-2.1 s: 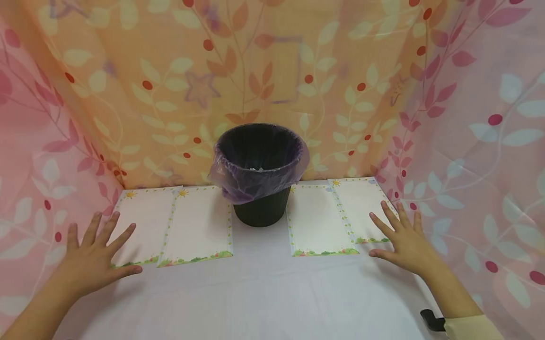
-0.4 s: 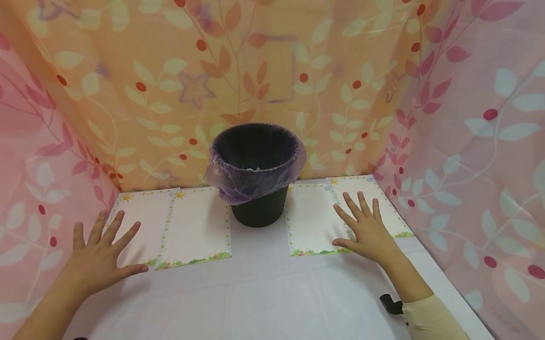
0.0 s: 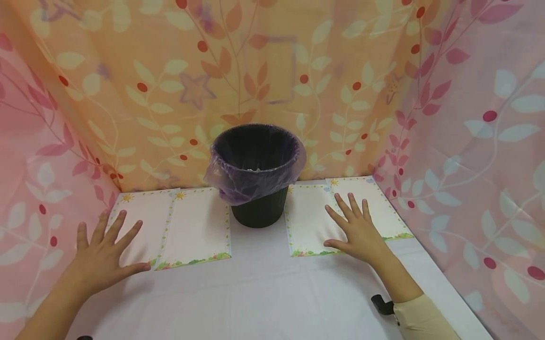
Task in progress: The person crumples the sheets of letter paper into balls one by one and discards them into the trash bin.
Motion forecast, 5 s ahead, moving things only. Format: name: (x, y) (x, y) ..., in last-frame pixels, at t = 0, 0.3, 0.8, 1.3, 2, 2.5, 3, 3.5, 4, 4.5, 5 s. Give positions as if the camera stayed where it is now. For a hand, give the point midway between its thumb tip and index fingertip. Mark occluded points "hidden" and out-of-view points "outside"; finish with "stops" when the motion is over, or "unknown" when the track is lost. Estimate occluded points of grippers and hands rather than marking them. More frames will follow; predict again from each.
white letter paper with decorated border: (197, 226) (197, 226) (197, 226) (197, 226) (197, 226) (197, 226) (197, 226) (197, 226) (196, 225) (193, 234) (188, 241)
left hand: (142, 244) (143, 244) (147, 244) (152, 243) (154, 242) (159, 242) (160, 243) (163, 247) (166, 253) (160, 263) (157, 268)
right hand: (325, 227) (318, 227) (307, 229) (292, 231) (265, 235) (246, 236) (231, 235) (224, 232) (222, 233) (215, 229) (205, 219)

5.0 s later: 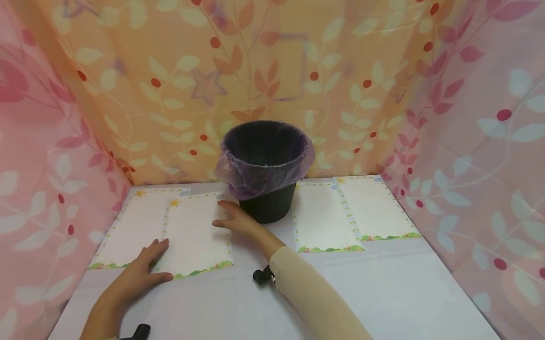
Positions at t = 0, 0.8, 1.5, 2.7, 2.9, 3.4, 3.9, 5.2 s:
white letter paper with decorated border: (198, 234) (196, 237) (193, 238) (193, 236) (192, 235) (185, 231) (179, 229) (202, 218)
right hand: (214, 214) (210, 214) (210, 215) (216, 212) (215, 211) (206, 211) (201, 210) (242, 204)

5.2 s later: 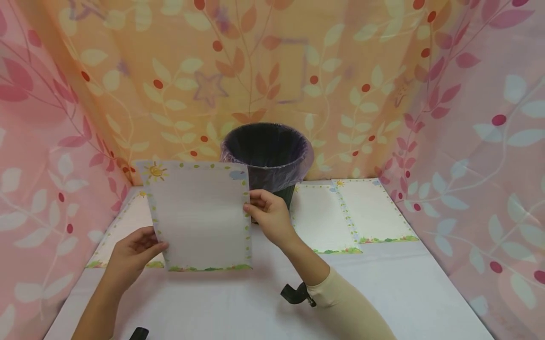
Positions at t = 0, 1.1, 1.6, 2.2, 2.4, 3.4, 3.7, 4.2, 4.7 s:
white letter paper with decorated border: (202, 217) (259, 210) (269, 203) (259, 217) (263, 219) (278, 244) (278, 245) (270, 240) (261, 242)
left hand: (162, 241) (213, 227) (223, 226) (236, 229) (241, 230) (262, 249) (270, 249) (255, 242) (258, 243)
right hand: (242, 204) (303, 204) (319, 193) (281, 236) (276, 237) (279, 253) (273, 254) (274, 242) (269, 245)

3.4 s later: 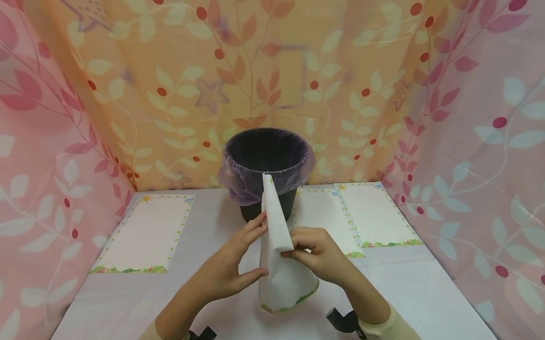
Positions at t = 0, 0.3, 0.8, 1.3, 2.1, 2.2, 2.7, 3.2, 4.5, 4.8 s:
white letter paper with decorated border: (279, 247) (279, 248) (272, 243) (263, 245) (269, 258) (269, 256) (258, 244) (270, 246) (262, 252) (257, 243)
left hand: (264, 252) (271, 253) (256, 246) (260, 247) (275, 259) (273, 259) (260, 253) (265, 251) (258, 257) (252, 247)
right hand: (281, 257) (275, 257) (276, 245) (271, 249) (276, 249) (274, 247) (265, 247) (277, 238) (265, 245) (262, 250)

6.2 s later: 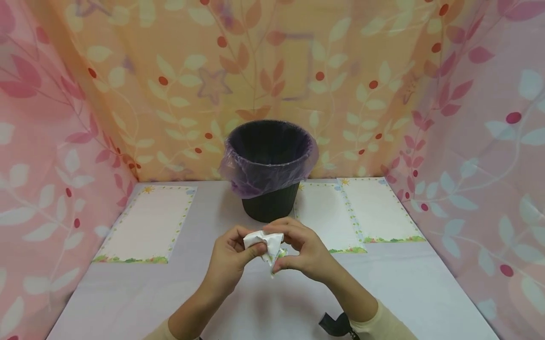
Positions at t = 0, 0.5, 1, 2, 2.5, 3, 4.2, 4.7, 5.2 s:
white letter paper with decorated border: (268, 246) (274, 237) (266, 238) (266, 244) (267, 238) (279, 238) (272, 250) (268, 243) (266, 245)
left hand: (261, 245) (269, 242) (260, 244) (270, 250) (265, 237) (273, 245) (272, 259) (267, 249) (266, 249)
right hand: (266, 247) (275, 237) (268, 240) (272, 245) (269, 241) (281, 236) (274, 246) (265, 246) (266, 249)

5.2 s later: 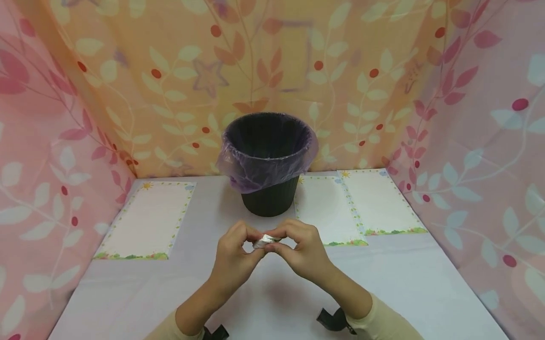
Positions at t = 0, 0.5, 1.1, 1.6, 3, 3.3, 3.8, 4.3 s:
white letter paper with decorated border: (266, 242) (269, 231) (270, 233) (273, 228) (283, 212) (285, 203) (290, 191) (291, 169)
left hand: (266, 245) (268, 235) (268, 239) (255, 222) (230, 139) stops
right hand: (265, 245) (269, 235) (272, 238) (276, 231) (286, 215) (289, 205) (294, 192) (294, 170)

